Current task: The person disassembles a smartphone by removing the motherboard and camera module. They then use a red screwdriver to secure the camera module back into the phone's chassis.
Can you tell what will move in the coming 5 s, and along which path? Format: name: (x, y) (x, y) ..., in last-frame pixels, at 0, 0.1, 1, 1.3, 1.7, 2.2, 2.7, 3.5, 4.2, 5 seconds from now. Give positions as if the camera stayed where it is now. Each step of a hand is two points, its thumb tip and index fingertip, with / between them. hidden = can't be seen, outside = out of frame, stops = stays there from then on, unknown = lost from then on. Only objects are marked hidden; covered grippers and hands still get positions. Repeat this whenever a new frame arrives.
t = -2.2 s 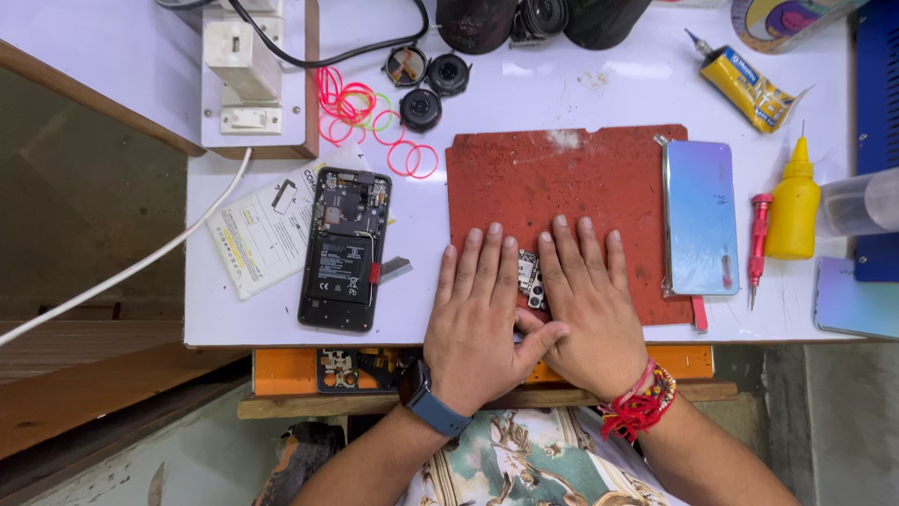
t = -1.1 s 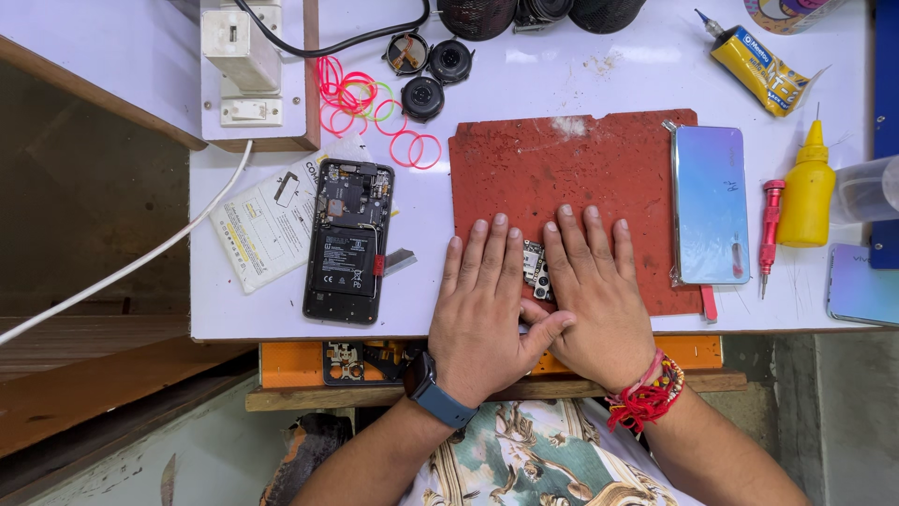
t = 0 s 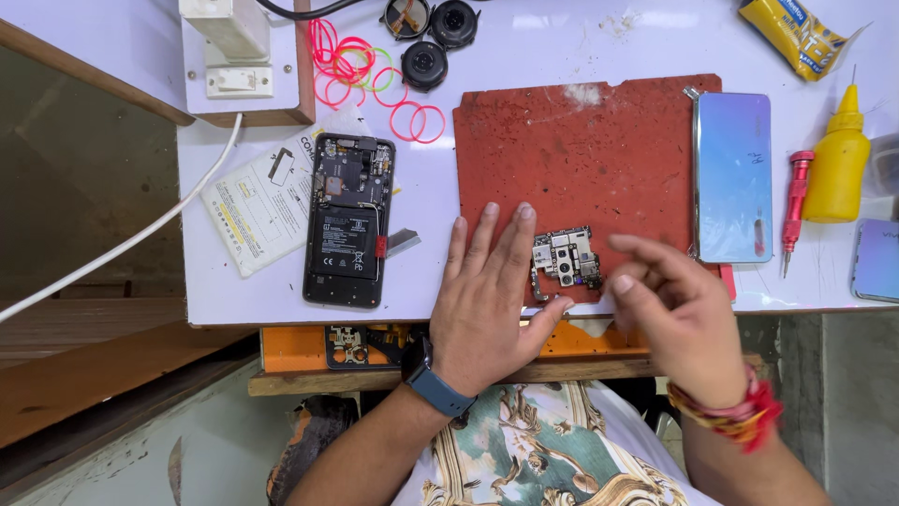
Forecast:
smartphone motherboard: (565, 257) (565, 257) (558, 261) (557, 260) (555, 265) (557, 263) (559, 271) (561, 269) (552, 281) (548, 278)
phone camera module: (565, 266) (565, 266) (565, 266) (565, 266) (565, 266) (565, 266) (565, 266) (559, 278) (641, 242) (621, 208)
left hand: (566, 305)/(523, 210) (566, 300)/(524, 209) (568, 304)/(529, 216) (571, 310)/(529, 218) (570, 310)/(531, 217) (562, 315)/(536, 232) (557, 316)/(540, 231) (551, 313)/(534, 260) (550, 284)/(530, 264) (546, 289)/(527, 248)
right hand: (619, 278)/(614, 235) (617, 290)/(587, 255) (632, 324)/(586, 283) (615, 356)/(583, 294) (642, 336)/(582, 299) (639, 350)/(574, 301) (593, 324)/(601, 285) (565, 308)/(564, 277) (629, 248)/(647, 220) (583, 277)/(589, 241)

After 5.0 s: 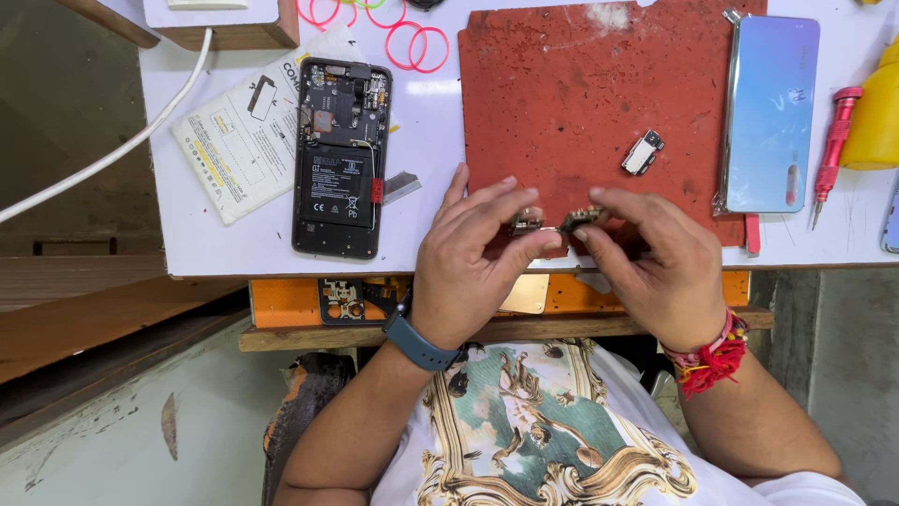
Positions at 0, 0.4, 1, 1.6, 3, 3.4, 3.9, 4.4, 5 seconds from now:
smartphone motherboard: (569, 221) (577, 221) (569, 221) (559, 226) (544, 244) (544, 241) stops
metal tweezers with red grip: (753, 232) (753, 232) hidden hidden (754, 216) (762, 323) (851, 416) (734, 280) (740, 226)
left hand: (552, 244)/(533, 200) (556, 277)/(556, 205) (537, 253)/(547, 194) (512, 238)/(540, 187) (555, 270)/(549, 196) (557, 272)/(553, 193) (555, 274)/(549, 189) (557, 268)/(546, 185) (534, 268)/(555, 194)
right hand: (590, 232)/(600, 193) (617, 243)/(606, 228) (702, 214)/(712, 204) (758, 184)/(774, 177) (769, 249)/(774, 232) (841, 343)/(812, 327) (891, 299)/(851, 288) (769, 240)/(748, 214) (668, 224)/(665, 211)

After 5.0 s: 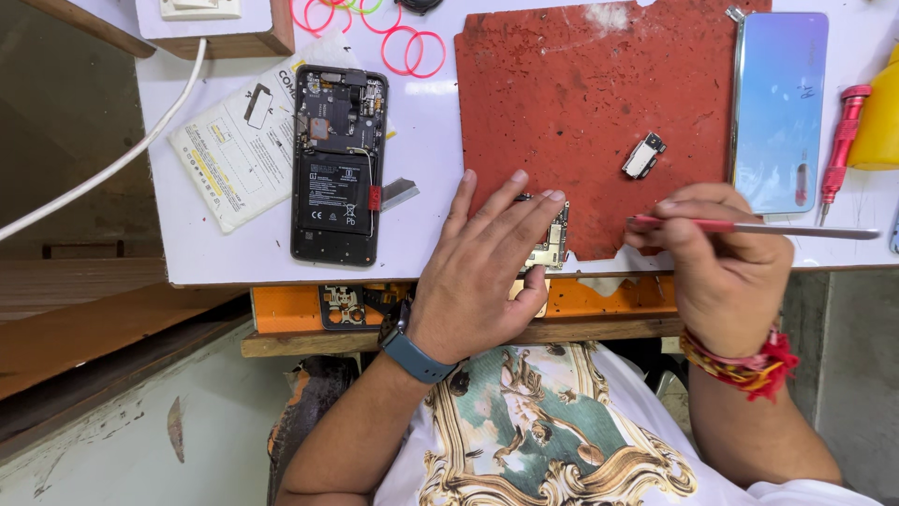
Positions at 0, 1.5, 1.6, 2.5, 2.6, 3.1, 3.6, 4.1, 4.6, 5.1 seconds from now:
metal tweezers with red grip: (744, 228) (660, 191) (660, 188) (667, 185) (666, 187) (693, 225) (645, 317) (621, 329) (669, 307) (611, 340)
left hand: (536, 270)/(556, 196) (543, 271)/(564, 202) (542, 270)/(563, 201) (544, 269)/(559, 200) (545, 269)/(560, 200) (563, 272)/(554, 187) (563, 284)/(556, 191) (559, 283)/(560, 191) (579, 286)/(561, 194) (569, 276)/(561, 198)
right hand: (671, 224)/(669, 211) (594, 193)/(612, 195) (596, 192)/(612, 193) (606, 184)/(620, 187) (601, 187)/(620, 189) (628, 203)/(654, 202) (588, 289)/(614, 293) (575, 304)/(600, 305) (615, 282)/(639, 282) (585, 280)/(560, 266)

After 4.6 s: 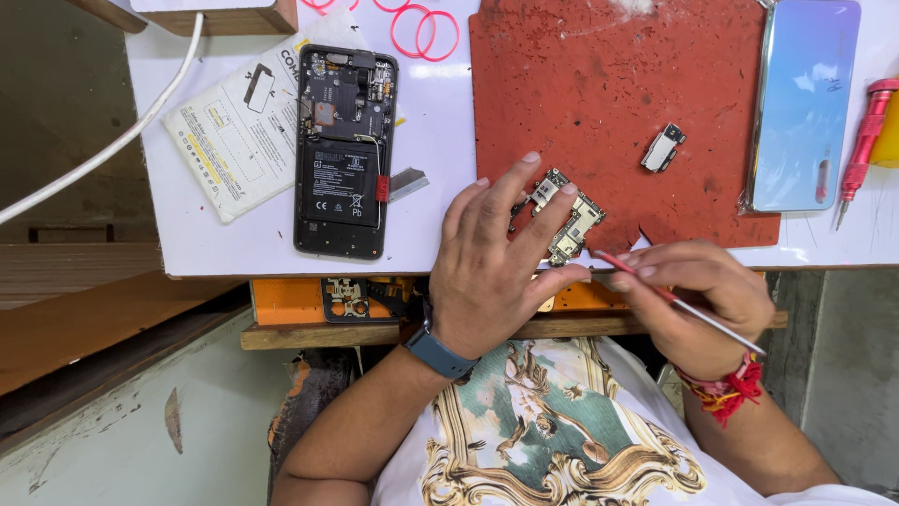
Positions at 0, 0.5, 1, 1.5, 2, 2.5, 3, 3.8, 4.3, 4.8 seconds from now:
phone camera module: (663, 148) (663, 148) (663, 148) (663, 148) (663, 148) (663, 148) (663, 148) (657, 154) (683, 162) (622, 237)
metal tweezers with red grip: (677, 302) (617, 335) (736, 320) (673, 299) (665, 287) (719, 265) (742, 207) (783, 105) stops
left hand: (585, 279)/(571, 186) (575, 269)/(570, 190) (593, 282)/(560, 186) (581, 278)/(570, 180) (575, 259)/(558, 172) (571, 281)/(566, 188) (537, 281)/(553, 184) (543, 277)/(554, 193) (554, 276)/(553, 232) (547, 291)/(572, 210)
right hand: (621, 275)/(646, 276) (591, 273)/(566, 258) (753, 295)/(719, 253) (616, 276)/(641, 279) (618, 270)/(642, 267) (674, 237)/(697, 242) (786, 190)/(747, 180) (642, 177)/(666, 132) (702, 170)/(707, 157) (648, 230)/(637, 215)

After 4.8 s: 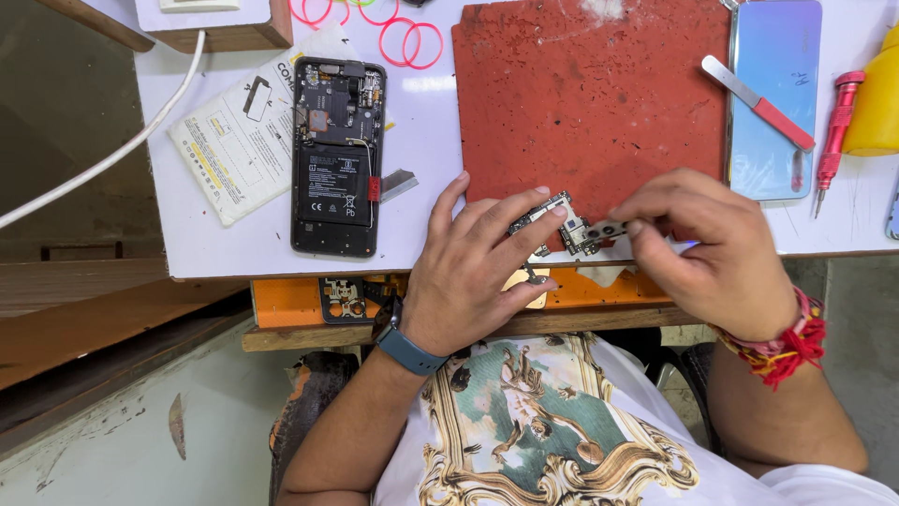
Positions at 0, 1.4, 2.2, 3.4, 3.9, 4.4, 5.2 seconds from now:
smartphone motherboard: (566, 226) (559, 224) (559, 226) (564, 227) (566, 228) (568, 238) (586, 263)
phone camera module: (607, 231) (557, 236) (556, 236) (558, 240) (565, 242) (565, 252) (583, 277)
left hand: (543, 291)/(562, 210) (554, 291)/(554, 188) (558, 289)/(551, 185) (567, 287)/(560, 195) (563, 292)/(556, 209) (557, 269)/(534, 192) (565, 296)/(554, 234)
right hand: (638, 227)/(625, 213) (576, 266)/(572, 244) (568, 279)/(560, 261) (577, 265)/(589, 227) (569, 264)/(575, 225) (588, 265)/(587, 241) (612, 288)/(628, 237)

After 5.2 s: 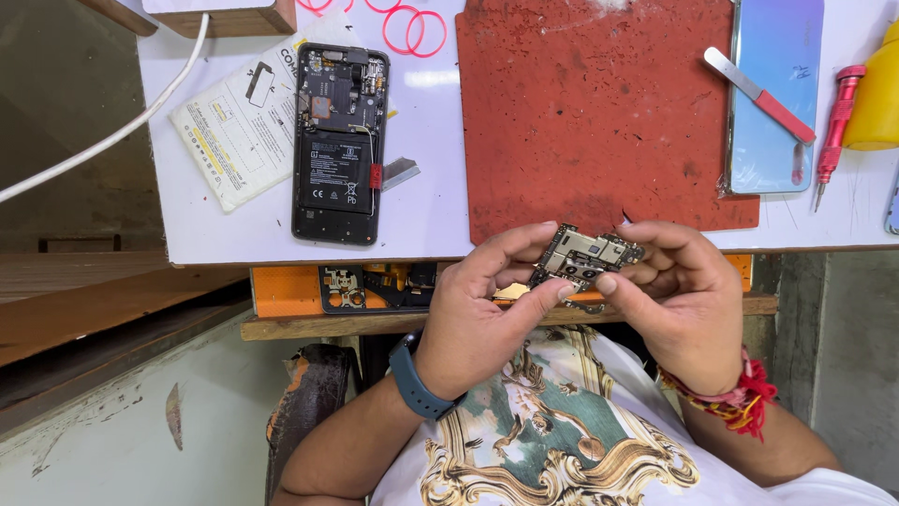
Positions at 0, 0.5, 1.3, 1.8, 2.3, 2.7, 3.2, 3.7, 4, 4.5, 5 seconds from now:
smartphone motherboard: (586, 257) (592, 263) (596, 264) (591, 260) (594, 264) (599, 266) (592, 267) (591, 287) (594, 290) (606, 307) (611, 318)
left hand: (564, 289)/(554, 228) (570, 293)/(560, 228) (574, 297)/(567, 243) (569, 291)/(559, 247) (571, 292)/(560, 250) (572, 294)/(565, 263) (576, 299)/(574, 270) (573, 303)/(567, 288) (578, 311)/(573, 288) (587, 325)/(586, 299) (585, 337)/(590, 308)
right hand: (612, 283)/(628, 232) (610, 282)/(653, 238) (617, 280)/(663, 230) (598, 285)/(625, 236) (595, 290)/(664, 243) (605, 287)/(655, 235) (601, 287)/(641, 244) (604, 300)/(609, 282) (608, 300)/(613, 281) (610, 313)/(627, 294) (608, 313)/(628, 302)

